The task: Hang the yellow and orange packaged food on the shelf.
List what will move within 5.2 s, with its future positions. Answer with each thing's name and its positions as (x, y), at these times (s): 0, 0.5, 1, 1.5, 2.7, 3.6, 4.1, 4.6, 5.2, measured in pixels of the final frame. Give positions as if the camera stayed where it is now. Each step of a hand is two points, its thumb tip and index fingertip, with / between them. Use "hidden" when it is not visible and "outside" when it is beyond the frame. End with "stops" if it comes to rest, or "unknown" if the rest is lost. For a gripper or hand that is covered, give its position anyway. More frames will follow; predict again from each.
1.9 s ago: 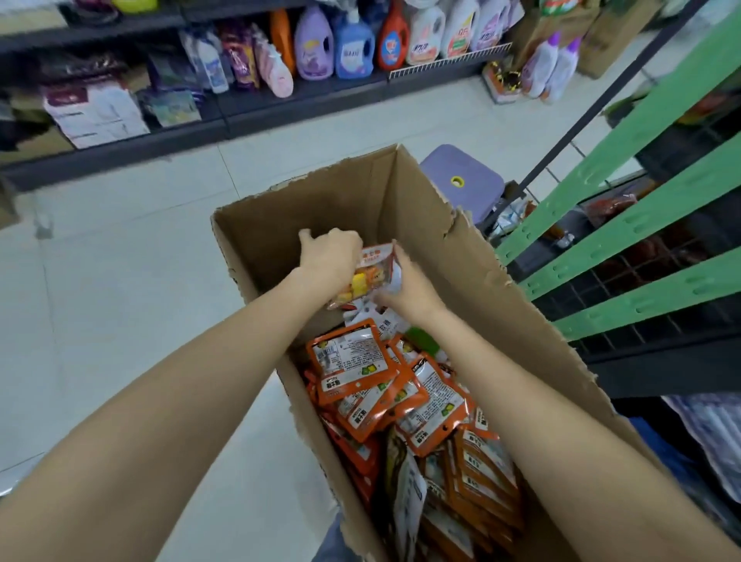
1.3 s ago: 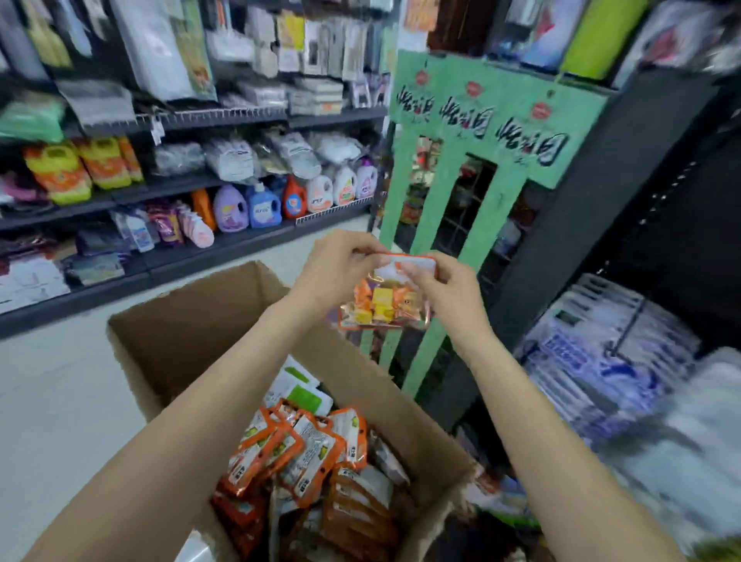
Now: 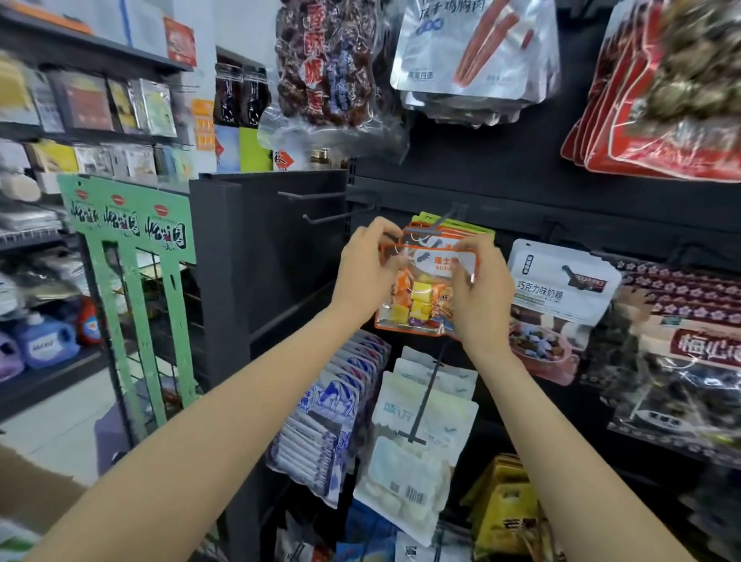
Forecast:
orange-edged candy packet: (424, 290) (436, 265) (422, 256) (422, 256) (422, 256) (422, 256) (422, 256) hidden hidden
orange-edged candy packet: hidden hidden hidden hidden outside (338, 307) (415, 301) (418, 292) (431, 271)
left hand: (403, 254)/(401, 238) (407, 282)/(419, 229) (309, 303)/(317, 291) outside outside (339, 260)/(341, 264) (415, 255)/(419, 250) (421, 245)/(427, 246) (408, 281)/(425, 231)
right hand: (456, 260)/(452, 248) (446, 282)/(456, 249) (336, 321)/(330, 307) (9, 513)/(8, 501) outside (360, 260)/(373, 297) (439, 249)/(430, 265) (454, 256)/(450, 241) (439, 292)/(448, 248)

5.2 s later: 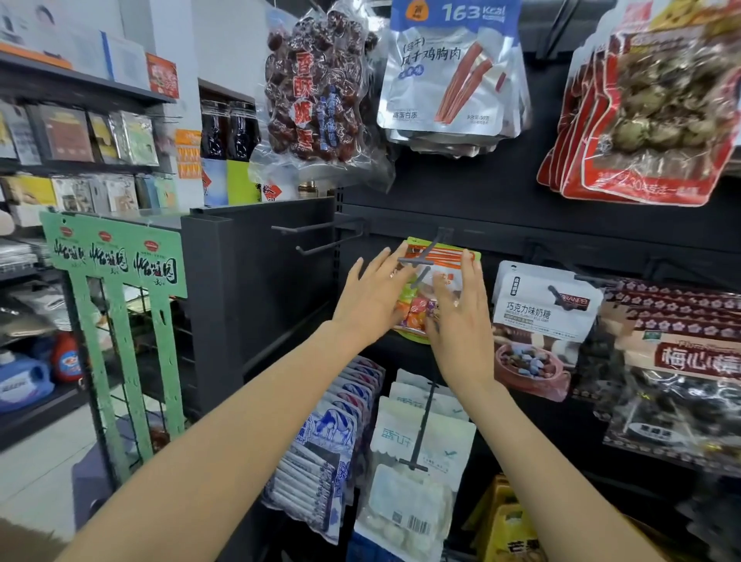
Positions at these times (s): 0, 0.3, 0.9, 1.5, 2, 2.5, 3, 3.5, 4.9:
orange-edged candy packet: outside outside outside outside outside (169, 397) (412, 332) (420, 312) hidden
left hand: (402, 306)/(416, 257) (337, 319)/(349, 299) outside outside outside (159, 354)/(161, 355) (409, 280)/(409, 280) (390, 290)/(396, 259) outside
right hand: (433, 316)/(439, 273) (368, 347)/(364, 337) outside outside outside (195, 354)/(190, 366) (433, 278)/(431, 302) (442, 296)/(440, 273) (20, 552)/(18, 549)

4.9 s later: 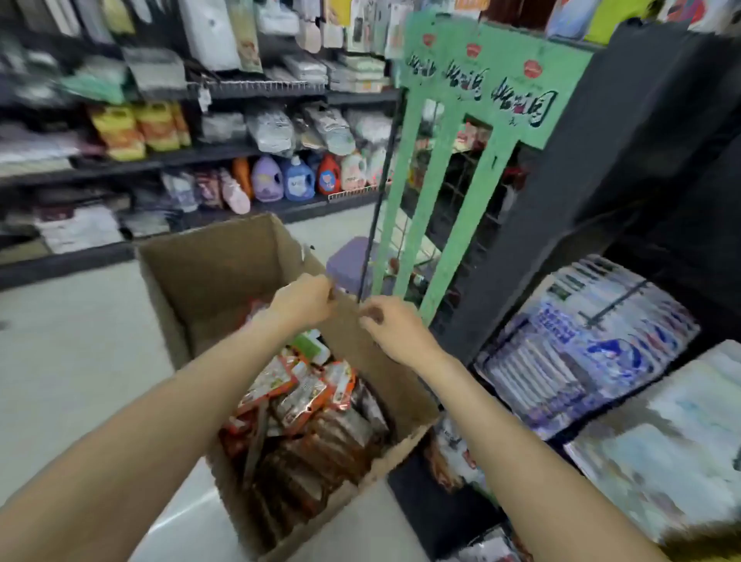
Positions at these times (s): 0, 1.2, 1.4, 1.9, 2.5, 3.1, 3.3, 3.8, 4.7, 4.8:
orange-edged candy packet: (264, 384) (285, 386) (292, 329) (554, 257) outside outside outside outside stops
left hand: (337, 300)/(327, 301) (268, 353)/(266, 352) (270, 320)/(278, 314) (555, 205)/(561, 206) outside outside outside outside (280, 398)/(284, 356) (283, 407)/(288, 361)
right hand: (364, 315)/(357, 311) (295, 388)/(299, 348) (297, 339)/(307, 303) (582, 227)/(594, 249) outside outside outside outside (305, 390)/(318, 366) (306, 394)/(316, 386)

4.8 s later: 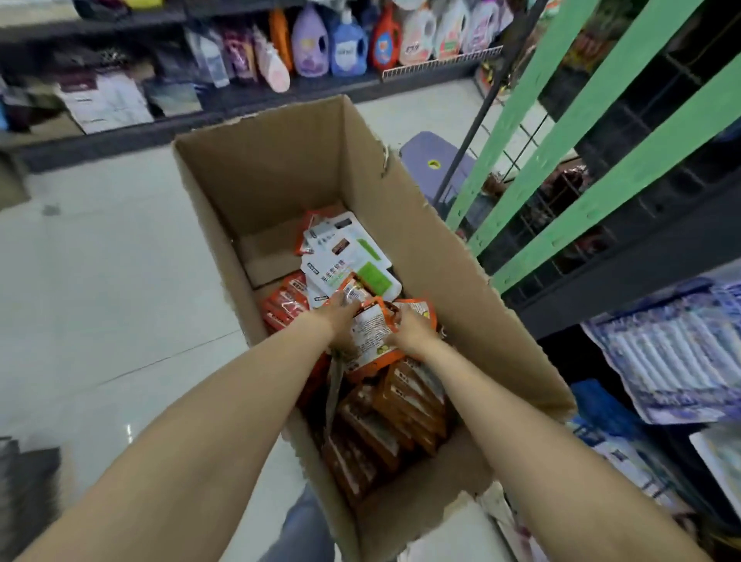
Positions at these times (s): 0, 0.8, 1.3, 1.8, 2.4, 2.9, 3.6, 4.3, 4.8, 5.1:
orange-edged candy packet: (370, 337) (483, 251) hidden hidden hidden hidden hidden hidden hidden hidden
orange-edged candy packet: (417, 313) (417, 313) hidden hidden hidden hidden hidden (406, 325) (410, 280) (447, 275)
orange-edged candy packet: hidden (371, 358) hidden hidden hidden hidden hidden (370, 317) (363, 333) (363, 333)
left hand: (355, 349)/(358, 294) (447, 234)/(451, 227) unknown
right hand: (383, 340)/(393, 331) (523, 213)/(523, 221) unknown

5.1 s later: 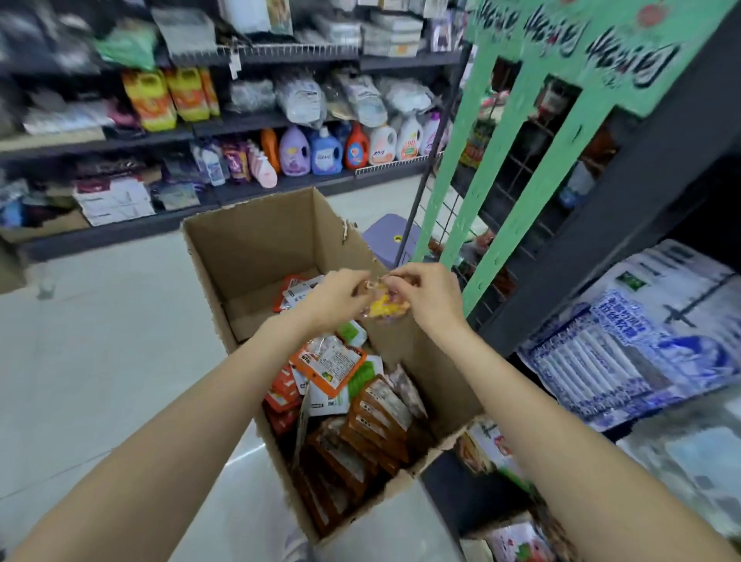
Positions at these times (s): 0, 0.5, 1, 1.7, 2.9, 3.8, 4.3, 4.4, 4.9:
orange-edged candy packet: (384, 301) (620, 252) outside outside outside stops
orange-edged candy packet: (328, 362) hidden hidden hidden hidden (333, 355) (343, 305) (350, 295) (563, 236)
left hand: (382, 292)/(376, 296) (686, 209)/(707, 179) outside outside (643, 294)/(651, 287) (329, 358)/(313, 334) (304, 321)/(327, 291) (320, 311)/(336, 284) (518, 225)/(497, 217)
right hand: (387, 273)/(383, 276) outside/(739, 230) outside outside (696, 329)/(670, 318) (342, 353)/(359, 356) (364, 304)/(356, 303) (370, 300)/(360, 299) (626, 180)/(576, 210)

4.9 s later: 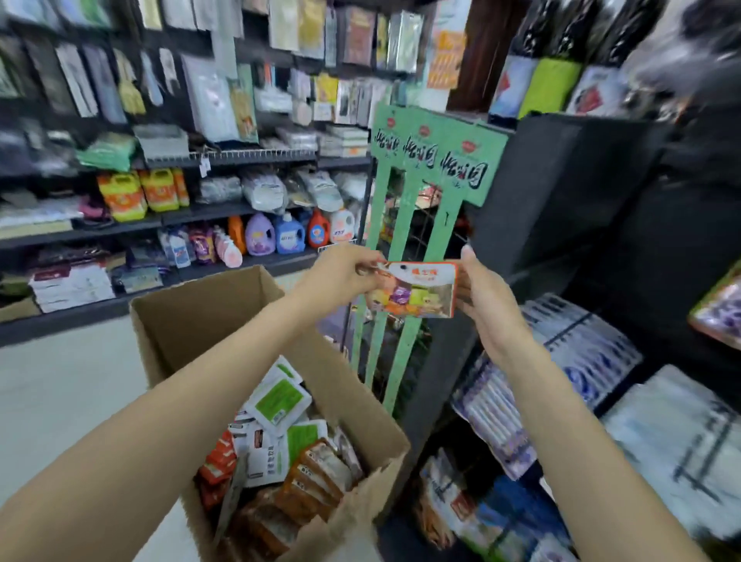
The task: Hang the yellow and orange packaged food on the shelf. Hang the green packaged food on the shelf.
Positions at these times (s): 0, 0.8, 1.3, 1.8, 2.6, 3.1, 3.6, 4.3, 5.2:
orange-edged candy packet: (415, 290) outside outside outside stops
white and green food pouch: (278, 400) (278, 400) (278, 400) (278, 400) (278, 400) (278, 400) (278, 400) (271, 369) (477, 268)
left hand: (393, 284)/(382, 279) outside outside outside (637, 306)/(652, 286) (303, 379)/(301, 375) (248, 457)/(240, 445) (260, 355)/(264, 336) (513, 196)/(506, 194)
right hand: (457, 249)/(429, 271) outside outside outside (662, 343)/(662, 329) (331, 386)/(330, 389) (280, 478)/(287, 453) (273, 371)/(281, 354) (528, 219)/(525, 250)

